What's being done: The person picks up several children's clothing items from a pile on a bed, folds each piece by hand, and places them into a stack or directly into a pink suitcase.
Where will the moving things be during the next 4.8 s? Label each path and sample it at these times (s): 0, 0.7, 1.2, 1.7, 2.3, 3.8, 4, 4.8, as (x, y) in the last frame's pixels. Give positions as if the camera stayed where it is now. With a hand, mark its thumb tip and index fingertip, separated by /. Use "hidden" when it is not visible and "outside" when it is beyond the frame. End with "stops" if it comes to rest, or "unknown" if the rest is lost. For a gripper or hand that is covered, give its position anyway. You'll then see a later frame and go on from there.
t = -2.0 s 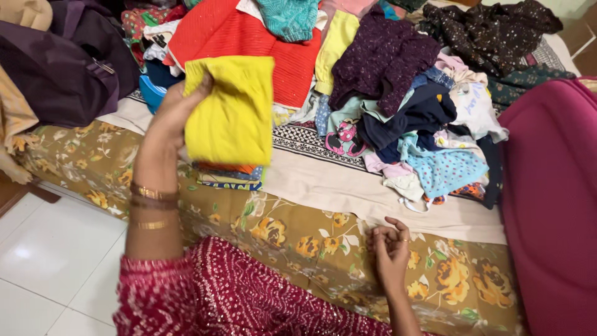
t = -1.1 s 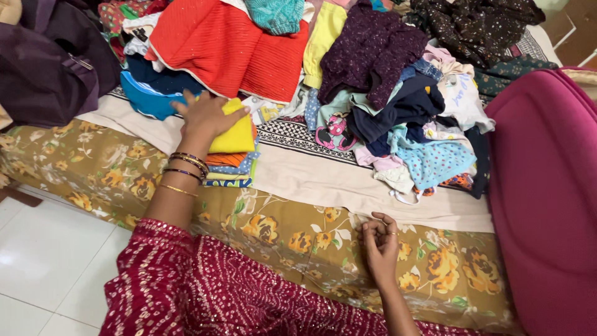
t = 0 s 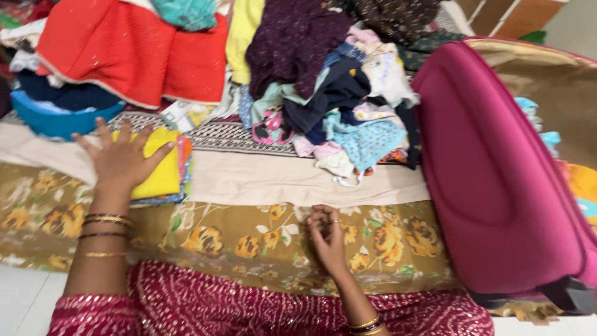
light blue polka-dot baby top: (367, 141) (367, 141) (344, 170) (373, 263) (330, 218) (317, 184) (313, 210) (316, 210)
left hand: (172, 149)/(151, 127) (287, 206)/(280, 186) (328, 212)/(321, 179) (303, 225)/(310, 216) (313, 179)/(309, 167) (294, 224)/(297, 207) (252, 219)/(258, 196) (295, 257)/(309, 235)
right hand: (311, 221)/(316, 208) (360, 171)/(364, 160) (359, 203)/(361, 197) (408, 238)/(410, 230) (384, 182)/(392, 170) (368, 155)/(362, 146) (363, 203)/(373, 187) (365, 230)/(385, 209)

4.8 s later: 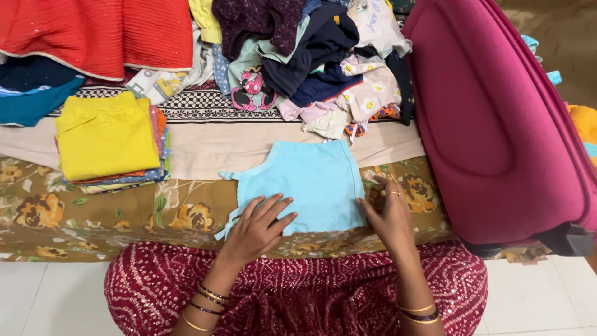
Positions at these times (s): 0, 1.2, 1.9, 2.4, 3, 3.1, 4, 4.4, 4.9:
light blue polka-dot baby top: (303, 187) (303, 176) (303, 176) (301, 173) (307, 178) (306, 180) (306, 186) (308, 185) (302, 183)
left hand: (285, 236)/(297, 213) (285, 180)/(273, 169) (289, 193)/(281, 181) (317, 223)/(310, 189) (290, 164)/(297, 145) (291, 155)/(294, 134) (298, 184)/(302, 166) (309, 198)/(299, 167) (283, 198)/(271, 195)
right hand: (357, 203)/(378, 179) (348, 174)/(357, 188) (351, 182)/(370, 177) (300, 217)/(309, 184) (339, 166)/(342, 137) (330, 161)/(329, 128) (325, 174)/(322, 152) (327, 181)/(344, 157) (359, 183)/(368, 177)

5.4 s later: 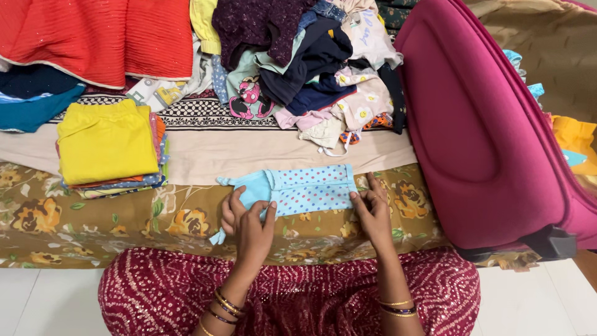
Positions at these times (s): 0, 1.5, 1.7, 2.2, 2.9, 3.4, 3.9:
light blue polka-dot baby top: (295, 191) (295, 193) (301, 193) (284, 196) (268, 196) (276, 198) (274, 188)
left hand: (276, 207)/(268, 213) (301, 202)/(293, 176) (302, 201)/(294, 176) (326, 205)/(316, 176) (317, 219)/(305, 194) (271, 218)/(279, 198) (278, 198)/(278, 196)
right hand: (353, 195)/(355, 203) (288, 204)/(307, 168) (313, 192)/(335, 163) (343, 172)/(356, 182) (292, 180)/(308, 177) (298, 176)/(306, 184) (287, 199)/(295, 203)

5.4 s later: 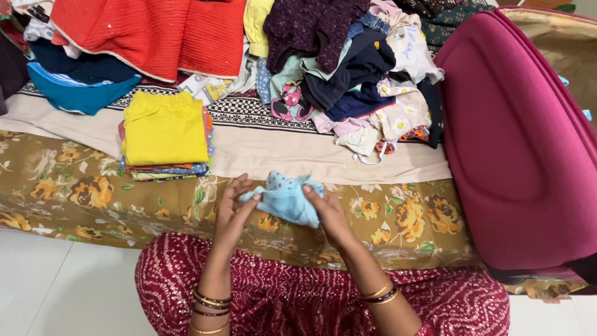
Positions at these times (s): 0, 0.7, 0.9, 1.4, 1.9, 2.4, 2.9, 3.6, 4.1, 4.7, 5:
light blue polka-dot baby top: (285, 200) (173, 114) (164, 124) (153, 120) stops
dark purple speckled dress: (312, 30) (312, 30) (312, 30) (312, 30) (312, 30) (325, 9) (355, 185) (350, 178) (377, 227) (439, 8) (393, 89)
left hand: (256, 197)/(250, 180) (160, 114)/(158, 103) (155, 120)/(132, 113) (287, 181)/(281, 158) (292, 184)/(287, 170) (286, 182)/(284, 174) (274, 180)/(272, 165) (284, 246)/(294, 224) (209, 275)/(268, 248) outside (275, 69)/(293, 52)
right hand: (307, 194)/(310, 207) (328, 201)/(316, 198) (327, 204)/(317, 198) (313, 208)/(306, 200) (322, 154)/(325, 147) (350, 58)/(352, 68) (298, 270)/(300, 257) (398, 218)/(389, 193) (567, 240)/(575, 226) outside outside

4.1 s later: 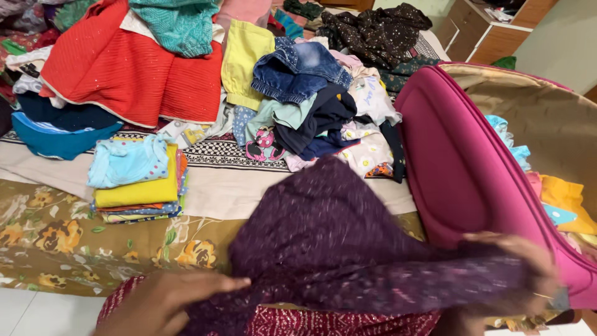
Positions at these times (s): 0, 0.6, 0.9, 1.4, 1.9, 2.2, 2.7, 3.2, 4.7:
dark purple speckled dress: (331, 245) (372, 65) (339, 128) (317, 208) (311, 192) (310, 190) (312, 188) (320, 193) (325, 204)
left hand: (181, 309)/(240, 276) outside (242, 113)/(257, 99) (217, 261)/(231, 249) (230, 222)/(219, 216) (238, 220)/(227, 203) (273, 215)/(268, 195) (287, 172)/(279, 160) (264, 198)/(272, 175)
right hand: (488, 246)/(497, 234) (534, 4)/outside (515, 123)/(516, 125) (423, 296)/(405, 268) (379, 189)/(384, 179) (382, 187)/(378, 166) (322, 210)/(325, 188) (380, 205)/(385, 195) (380, 153)/(384, 162)

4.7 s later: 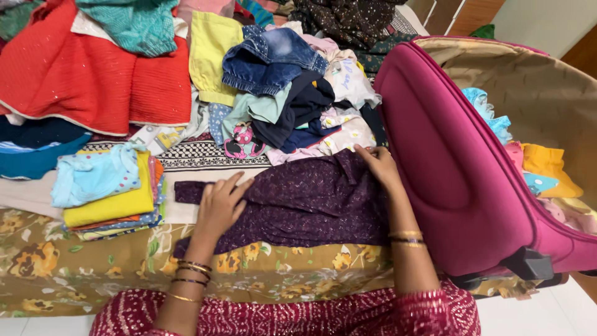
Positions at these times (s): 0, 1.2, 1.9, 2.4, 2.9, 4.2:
dark purple speckled dress: (308, 203) (301, 203) (300, 202) (300, 203) (302, 200) (287, 200)
left hand: (245, 203)/(251, 178) (243, 205)/(242, 181) (238, 207)/(239, 183) (231, 210)/(251, 195) (260, 192)/(262, 177) (326, 218)/(318, 184)
right hand: (362, 145)/(368, 153) (349, 167)/(352, 158) (354, 192)/(338, 179) (380, 192)/(364, 178) (360, 143)/(367, 134) (367, 188)/(383, 184)

